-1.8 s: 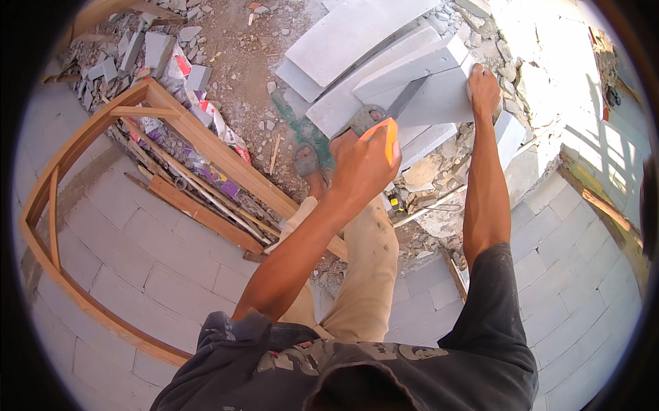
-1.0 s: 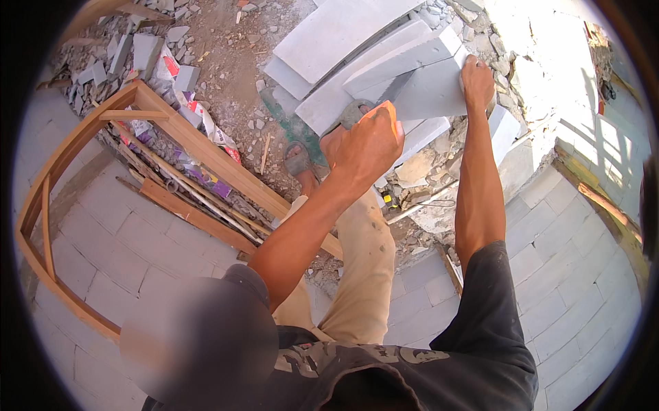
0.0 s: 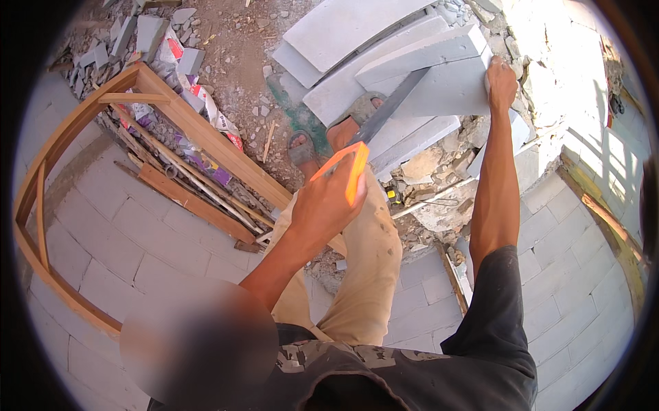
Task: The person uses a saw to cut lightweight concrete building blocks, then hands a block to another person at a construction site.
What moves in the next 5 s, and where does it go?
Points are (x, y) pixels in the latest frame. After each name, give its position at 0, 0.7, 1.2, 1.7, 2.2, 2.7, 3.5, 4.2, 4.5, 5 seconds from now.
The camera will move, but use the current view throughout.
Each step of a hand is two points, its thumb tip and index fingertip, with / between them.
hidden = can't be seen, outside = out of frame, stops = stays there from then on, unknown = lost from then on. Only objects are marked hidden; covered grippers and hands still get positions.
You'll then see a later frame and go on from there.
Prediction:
hand saw with orange handle: (369, 134) (381, 96) (389, 94) (386, 106) (360, 140) (345, 153) (362, 130) (366, 107) (331, 150) (332, 143)
left hand: (367, 172)/(357, 147) (385, 141)/(373, 124) (389, 134)/(377, 116) (385, 148)/(371, 137) (359, 182)/(346, 160) (349, 196)/(333, 176) (360, 173)/(346, 152) (375, 143)/(360, 128) (335, 187)/(322, 168) (334, 182)/(323, 159)

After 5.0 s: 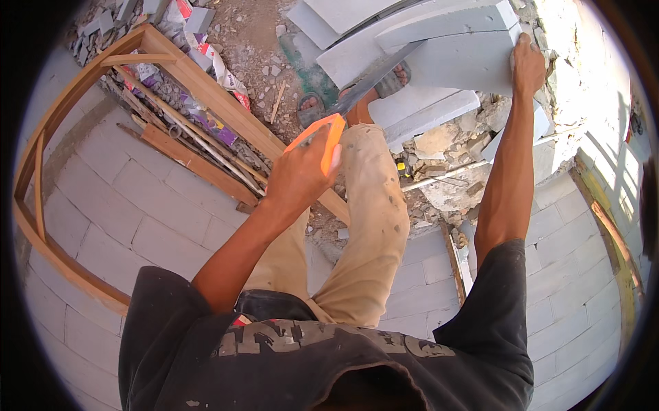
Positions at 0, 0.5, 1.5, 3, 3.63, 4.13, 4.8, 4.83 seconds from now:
hand saw with orange handle: (347, 105) (354, 91) (365, 73) (353, 75) (332, 95) (323, 102) (343, 88) (349, 80)
large gray concrete block: (458, 53) (460, 54) (463, 53) (468, 51) (473, 55) stops
left hand: (345, 145)/(336, 120) (354, 127)/(343, 108) (359, 110)/(352, 91) (343, 105)/(344, 85) (317, 130)/(314, 111) (307, 139)/(306, 117) (317, 125)/(320, 104) (321, 122)/(324, 100)
right hand: (523, 37)/(525, 48) (524, 37)/(527, 48) (528, 34)/(532, 50) (532, 24)/(532, 38) (541, 22)/(537, 30) (541, 24)/(534, 26) stops

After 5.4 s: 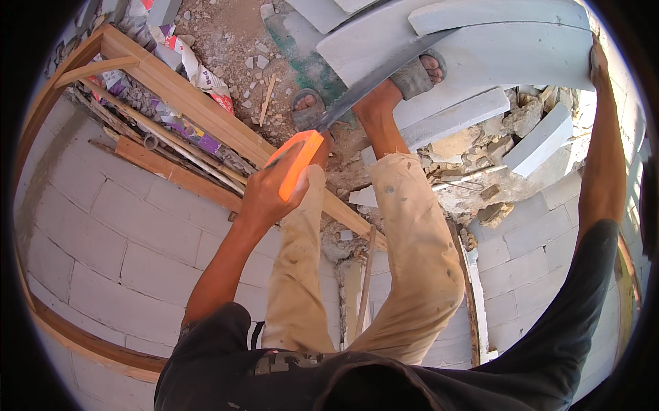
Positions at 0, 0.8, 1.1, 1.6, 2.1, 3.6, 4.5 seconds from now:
hand saw with orange handle: (338, 111) (337, 109) (346, 96) (329, 107) (316, 108) (429, 107) (402, 118)
large gray concrete block: (510, 47) (514, 50) (515, 53) (510, 51) hidden (507, 163) (504, 168)
left hand: (314, 164)/(310, 133) (309, 164)/(308, 135) (315, 145)/(315, 118) (296, 156)/(295, 128) (282, 167)/(282, 138) (378, 168)/(387, 135) (354, 187)/(360, 154)

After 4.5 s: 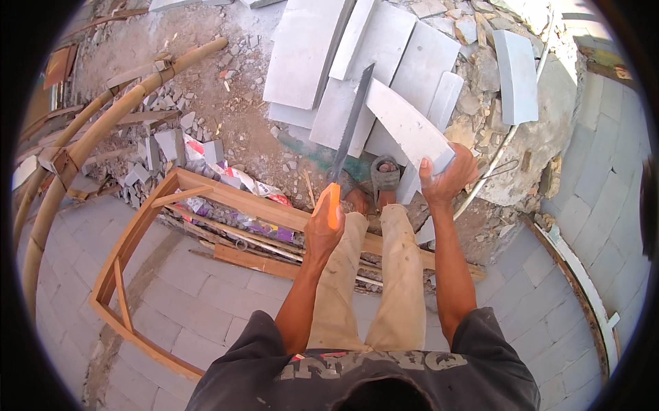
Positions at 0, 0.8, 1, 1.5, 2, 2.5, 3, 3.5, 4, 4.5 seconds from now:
hand saw with orange handle: (343, 152) (289, 128) (273, 140) (261, 107) (281, 104) (280, 113) (260, 159) (260, 155) (267, 145) (267, 145)
large gray concrete block: (410, 127) (398, 97) (391, 102) (384, 95) (392, 95) (390, 97) (391, 98) (392, 104) (409, 95) (417, 99)
left hand: (341, 206)/(332, 185) (288, 189)/(284, 176) (280, 169)/(271, 156) (272, 154)/(257, 140) (288, 158)/(275, 144) (291, 162)/(275, 151) (279, 191)/(266, 181) (291, 180)/(284, 172) (309, 84)/(292, 71) (351, 69)/(331, 62)
right hand: (422, 159)/(453, 144) (382, 119)/(426, 79) (381, 120)/(416, 83) (375, 112)/(405, 68) (381, 73)/(408, 27) (370, 73)/(396, 24) (372, 73)/(399, 27) (382, 79)/(410, 30) (403, 68)/(437, 28) (418, 81)/(457, 46)

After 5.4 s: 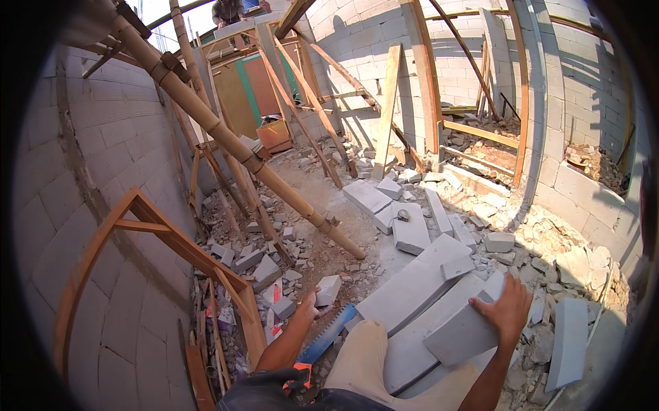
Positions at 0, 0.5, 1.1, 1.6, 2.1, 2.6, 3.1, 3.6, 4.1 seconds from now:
large gray concrete block: (465, 329) (467, 324) (466, 326) (477, 319) (480, 309) (464, 321) (458, 326) (449, 321) (443, 321)
long narrow concrete offcut: (327, 291) (294, 287) stops
short concrete offcut: (457, 267) (457, 267) (457, 267) (457, 267) (467, 258) (445, 268) (285, 255) stops
left hand: (319, 283)/(323, 291) (416, 291)/(407, 280) (441, 318)/(433, 300) (438, 301)/(431, 280) (446, 280)/(443, 261) (429, 286)/(418, 282) (322, 270)/(319, 279) (389, 309)/(388, 302) (436, 329)/(427, 292)
right hand: (474, 304)/(510, 276) (468, 304)/(503, 274) (466, 315)/(504, 282) (471, 319)/(507, 289) (473, 319)/(506, 289) (469, 316)/(504, 285) (465, 303)/(498, 273) (448, 301)/(480, 268) (438, 302)/(467, 270)

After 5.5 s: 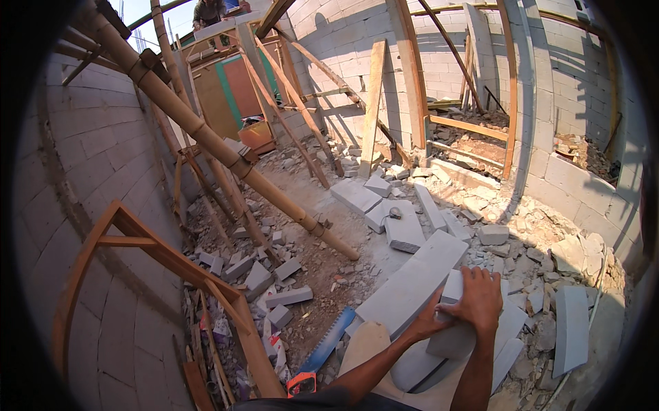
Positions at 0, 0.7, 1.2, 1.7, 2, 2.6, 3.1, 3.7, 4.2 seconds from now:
large gray concrete block: (453, 324) (454, 324) (455, 324) (458, 323) (456, 325) (462, 296) (434, 291) (415, 312) (412, 314)
left hand: (457, 321)/(446, 283) (457, 319)/(449, 285) (456, 319)/(448, 283) (461, 317)/(449, 282) (460, 322)/(448, 285) (462, 295)/(448, 276) (425, 277)/(408, 274) (391, 292)/(388, 303) (395, 305)/(391, 312)
right hand: (442, 308)/(467, 270) (444, 307)/(468, 270) (444, 307)/(466, 268) (449, 304)/(465, 263) (443, 306)/(462, 264) (504, 306)/(506, 307) (469, 316)/(469, 327) (454, 316)/(469, 324) (454, 317)/(468, 325)

